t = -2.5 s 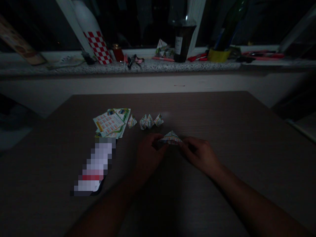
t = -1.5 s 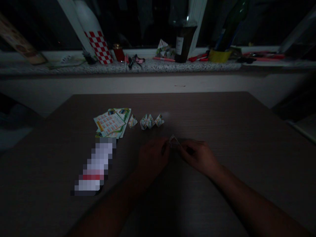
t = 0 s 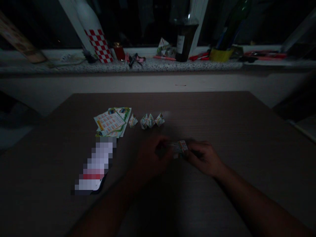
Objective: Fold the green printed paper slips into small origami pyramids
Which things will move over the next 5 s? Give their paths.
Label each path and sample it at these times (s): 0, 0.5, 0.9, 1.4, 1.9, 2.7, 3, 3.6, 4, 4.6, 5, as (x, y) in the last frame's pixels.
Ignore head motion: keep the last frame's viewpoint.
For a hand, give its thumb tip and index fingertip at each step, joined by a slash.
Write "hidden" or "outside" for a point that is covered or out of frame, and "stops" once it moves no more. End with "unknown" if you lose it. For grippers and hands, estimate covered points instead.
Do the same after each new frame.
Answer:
left hand: (172, 150)/(170, 142) (178, 149)/(177, 153) (179, 152)/(178, 152) (178, 151)/(176, 153) (180, 152)/(181, 153) (181, 154)/(181, 154) (180, 153)/(181, 152) (182, 155)/(182, 151) (184, 157)/(180, 161) (181, 153)/(179, 152) (178, 149)/(177, 153)
right hand: (185, 152)/(185, 158) (186, 145)/(186, 149) (185, 145)/(184, 146) (186, 145)/(184, 146) (189, 141)/(188, 146) (187, 141)/(186, 145) (185, 142)/(183, 144) (185, 144)/(182, 145) (184, 145)/(181, 147) (183, 146)/(181, 149) (183, 149)/(181, 153)

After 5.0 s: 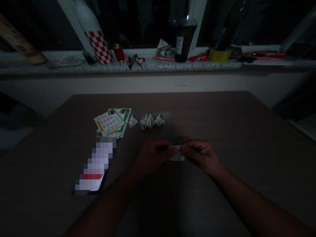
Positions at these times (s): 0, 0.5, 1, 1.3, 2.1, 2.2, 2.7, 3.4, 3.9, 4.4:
folded green printed paper slip: (177, 153) (178, 160) (177, 159) (174, 146) (176, 156) (176, 156) (177, 157) (177, 151) (176, 149) (179, 154)
left hand: (177, 150)/(176, 153) (179, 156)/(175, 159) (179, 155)/(176, 157) (172, 144)/(171, 146) (175, 150)/(174, 149) (176, 150)/(174, 150) (176, 151)/(173, 150) (170, 147)/(170, 147) (171, 152)/(172, 152) (176, 157)/(177, 160)
right hand: (182, 149)/(180, 153) (183, 156)/(181, 159) (183, 154)/(182, 158) (179, 153)/(177, 148) (179, 152)/(178, 153) (179, 152)/(179, 153) (182, 154)/(181, 156) (183, 149)/(182, 149) (181, 152)/(179, 149) (180, 158)/(179, 159)

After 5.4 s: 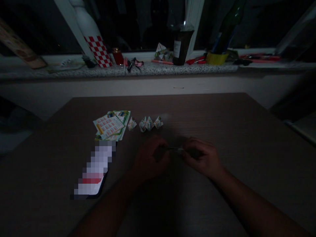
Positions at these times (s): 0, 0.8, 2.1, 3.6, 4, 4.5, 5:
folded green printed paper slip: (177, 150) (176, 153) (177, 149) (175, 152) (174, 156) (174, 158) (174, 155)
left hand: (168, 153)/(168, 149) (172, 153)/(173, 153) (170, 151)/(171, 150) (172, 155)/(172, 151) (172, 157)/(172, 156) (170, 158)/(171, 157) (171, 154)/(172, 154)
right hand: (183, 153)/(184, 154) (182, 154)/(180, 156) (184, 153)/(184, 148) (181, 156)/(178, 156) (178, 159)/(176, 158) (179, 160)/(177, 160) (180, 155)/(178, 152)

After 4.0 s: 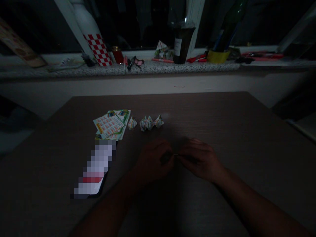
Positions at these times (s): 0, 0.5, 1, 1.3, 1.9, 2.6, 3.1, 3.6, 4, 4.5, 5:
folded green printed paper slip: (175, 155) (174, 157) (175, 154) (177, 149) (177, 150) (177, 156) (181, 148) (174, 149) (171, 155) (174, 156) (171, 154)
left hand: (172, 156)/(173, 155) (171, 158)/(171, 156) (172, 153)/(173, 153) (170, 149)/(171, 148) (169, 151)/(171, 151) (174, 160)/(176, 158) (162, 149)/(162, 150) (169, 142)/(168, 144) (167, 145)/(167, 141) (169, 162)/(170, 154) (169, 159)/(167, 157)
right hand: (178, 158)/(177, 157) (180, 159)/(178, 159) (181, 154)/(179, 151) (183, 151)/(182, 151) (185, 153)/(182, 150) (183, 160)/(176, 161) (188, 150)/(186, 149) (179, 153)/(180, 145) (176, 166)/(170, 153) (181, 164)/(174, 154) (178, 160)/(174, 156)

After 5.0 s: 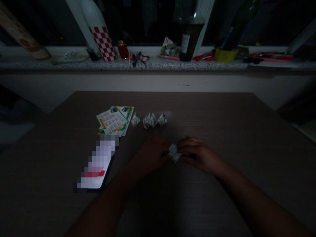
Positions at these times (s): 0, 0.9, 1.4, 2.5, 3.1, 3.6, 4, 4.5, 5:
folded green printed paper slip: (174, 153) (175, 153) (174, 153) (175, 153) (175, 153) (175, 152) (178, 152) (183, 150) (181, 150)
left hand: (171, 157)/(170, 155) (169, 150)/(167, 151) (169, 149)/(167, 149) (169, 149)/(168, 147) (170, 148)/(167, 147) (170, 148)/(168, 148) (172, 148)/(171, 149) (179, 148)/(179, 152) (179, 148)/(177, 153)
right hand: (181, 159)/(177, 155) (178, 148)/(180, 151) (178, 147)/(180, 151) (176, 149)/(181, 152) (181, 149)/(181, 151) (181, 149)/(176, 142) (177, 150)/(176, 142) (180, 153)/(181, 143) (183, 150)/(181, 148)

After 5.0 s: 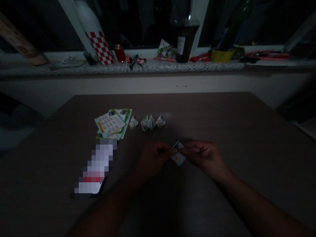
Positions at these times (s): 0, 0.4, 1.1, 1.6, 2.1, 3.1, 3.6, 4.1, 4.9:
left hand: (177, 150)/(175, 155) (179, 154)/(177, 156) (179, 154)/(178, 158) (177, 161)/(176, 165) (175, 158)/(175, 163) (177, 155)/(178, 159) (178, 157)/(178, 158) (179, 154)/(179, 155) (174, 158)/(176, 154)
right hand: (181, 152)/(179, 150) (179, 155)/(181, 147) (183, 152)/(198, 149) (179, 159)/(193, 154) (177, 158)/(189, 152) (181, 154)/(180, 143) (181, 158)/(175, 145) (184, 152)/(182, 149) (183, 150)/(185, 143)

